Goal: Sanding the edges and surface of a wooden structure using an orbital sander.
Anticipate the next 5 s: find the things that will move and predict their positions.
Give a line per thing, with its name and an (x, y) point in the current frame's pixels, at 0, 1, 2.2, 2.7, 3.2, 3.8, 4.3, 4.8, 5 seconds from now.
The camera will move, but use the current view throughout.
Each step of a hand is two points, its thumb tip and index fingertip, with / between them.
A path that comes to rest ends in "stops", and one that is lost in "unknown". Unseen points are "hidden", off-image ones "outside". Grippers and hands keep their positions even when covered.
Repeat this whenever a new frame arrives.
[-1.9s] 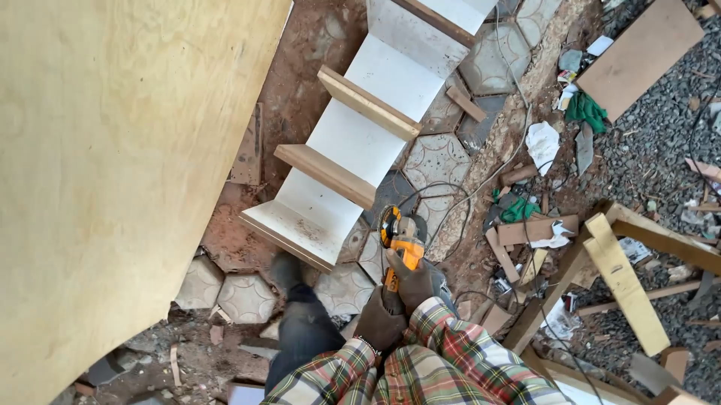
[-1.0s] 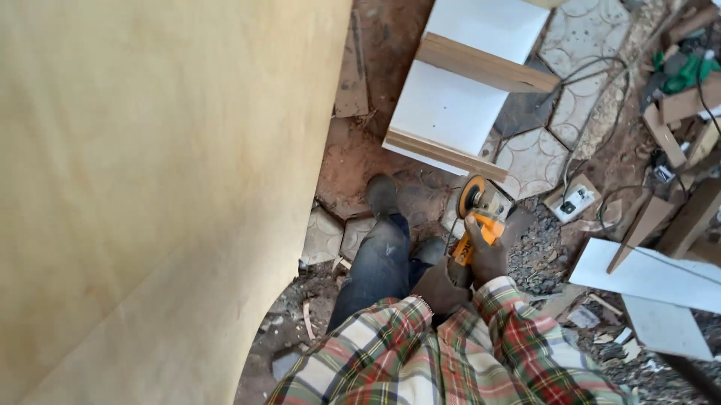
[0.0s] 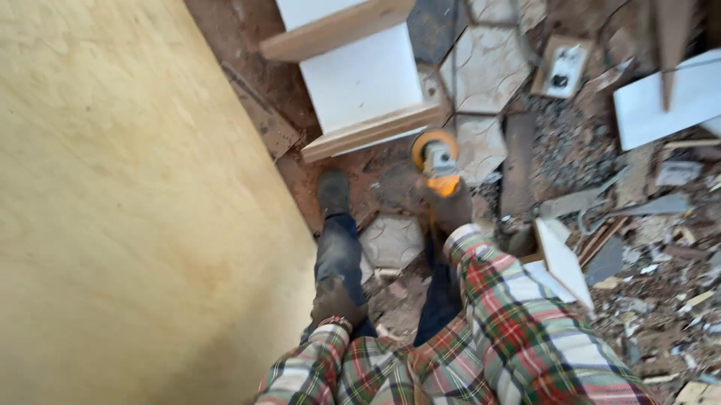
orange corded disc sander: (443, 180) (427, 161) (411, 158) (381, 171) (347, 186) (345, 179) (360, 181) (345, 179) (353, 182)
left hand: (370, 306)/(335, 280) (355, 339)/(316, 293) (341, 297)/(330, 292) (342, 297)/(331, 289) (344, 299)/(331, 288) (346, 294)/(334, 287) (343, 291)/(333, 287) stops
right hand: (419, 187)/(431, 181) (401, 164)/(420, 164) (390, 162)/(406, 161) (360, 177)/(379, 162) (319, 193)/(352, 187) (330, 195)/(355, 181) (340, 193)/(365, 185) (323, 191)/(350, 183) (329, 191)/(356, 185)

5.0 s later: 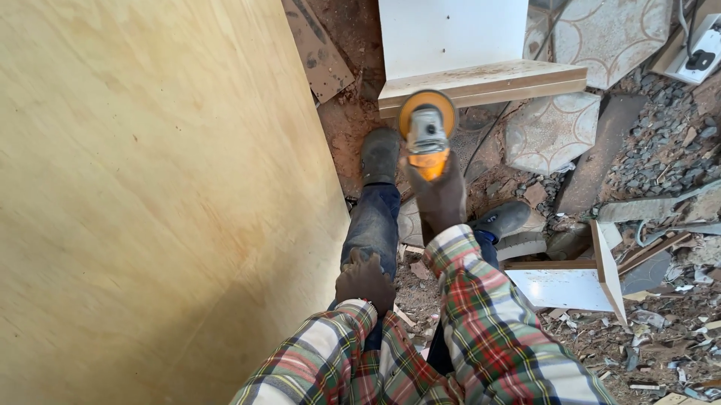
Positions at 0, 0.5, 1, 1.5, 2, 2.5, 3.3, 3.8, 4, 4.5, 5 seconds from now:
orange corded disc sander: (428, 153) (430, 158) (423, 160) (429, 164) (447, 149) (549, 136) (478, 148) (562, 136) (538, 137) (544, 138) (513, 147)
right hand: (398, 160)/(427, 156) (399, 165)/(427, 160) (393, 165)/(419, 160) (394, 168)/(423, 161) (416, 151)/(440, 143) (519, 134)/(533, 140) (444, 149)/(466, 147) (537, 122)/(540, 143) (505, 131)/(514, 144) (513, 135)/(519, 146) (488, 140)/(499, 147)

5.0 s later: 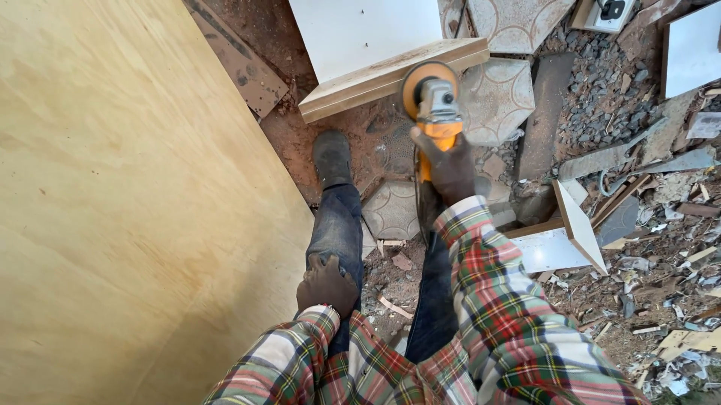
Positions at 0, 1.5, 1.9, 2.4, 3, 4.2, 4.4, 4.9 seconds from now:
orange corded disc sander: (439, 126) (439, 120) (398, 135) (352, 151) (336, 153) (378, 140) (354, 145) (322, 159)
right hand: (413, 124)/(429, 128) (410, 118)/(424, 127) (370, 134)/(388, 140) (323, 151)/(345, 151) (306, 154)/(330, 152) (350, 144)/(370, 146) (328, 148)/(348, 150) (290, 166)/(314, 156)

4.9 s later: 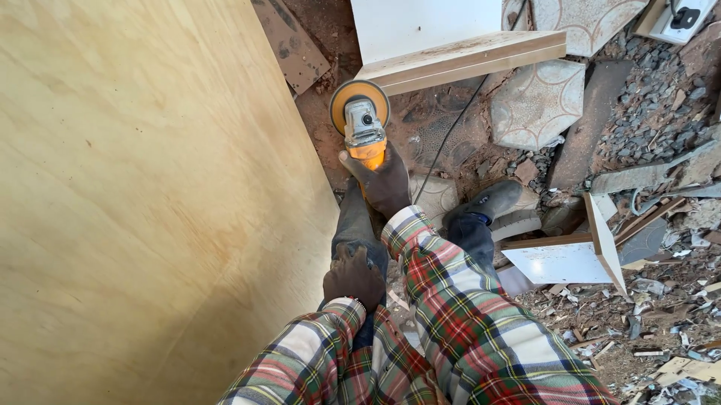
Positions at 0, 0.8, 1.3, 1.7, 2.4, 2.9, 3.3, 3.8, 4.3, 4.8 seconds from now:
orange corded disc sander: (367, 145) (453, 126) (477, 122) (423, 129) (375, 140) (435, 132) (485, 120) (528, 108) (507, 113) (518, 110)
right hand: (335, 149)/(358, 142) (422, 128)/(442, 130) (448, 121)/(465, 127) (394, 130)/(415, 132) (344, 143)/(366, 139) (404, 130)/(425, 133) (457, 120)/(471, 128) (498, 103)/(510, 115) (481, 109)/(490, 120) (492, 109)/(500, 119)

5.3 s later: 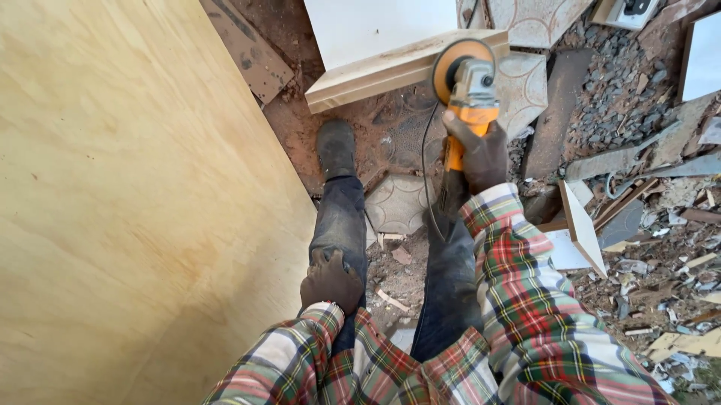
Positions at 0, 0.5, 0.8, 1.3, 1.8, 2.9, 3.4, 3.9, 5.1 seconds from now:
orange corded disc sander: (470, 110) (450, 111) (407, 130) (345, 150) (392, 138) (424, 188) (603, 231) outside outside
left hand: (352, 271)/(341, 259) (352, 272)/(340, 258) (352, 272)/(340, 260) (352, 273)/(341, 259) (352, 273)/(341, 261) (364, 299)/(342, 266) (337, 275)/(338, 260) (346, 295)/(348, 298) (331, 330)/(332, 319)
right hand: (447, 109)/(458, 118) (420, 114)/(434, 121) (375, 132)/(393, 136) (314, 154)/(337, 150) (360, 147)/(387, 142) (406, 219)/(423, 186) (603, 207)/(598, 188) (709, 223)/(695, 203) outside

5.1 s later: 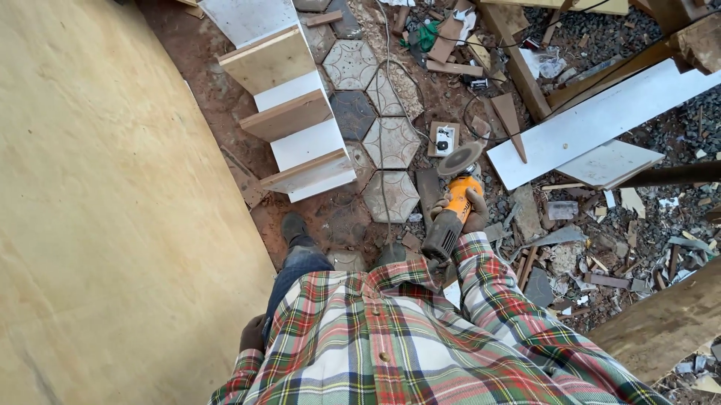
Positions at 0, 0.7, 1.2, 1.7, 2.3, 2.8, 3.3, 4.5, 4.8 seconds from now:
orange corded disc sander: (460, 198) (435, 195) (367, 198) (332, 197) (310, 188) (318, 191) (315, 190) (293, 198) (299, 195)
left hand: (268, 312)/(273, 315) (256, 285)/(256, 287) (295, 279)/(277, 285) (304, 305)/(278, 301) (307, 312)/(275, 299) (306, 310)/(276, 298) stops
right hand: (468, 189)/(450, 191) (414, 198)/(417, 196) (351, 212)/(373, 206) (319, 202)/(344, 202) (296, 193)/(315, 193) (304, 195)/(322, 195) (300, 195)/(319, 194) (281, 205)/(302, 201) (286, 204)/(306, 199)

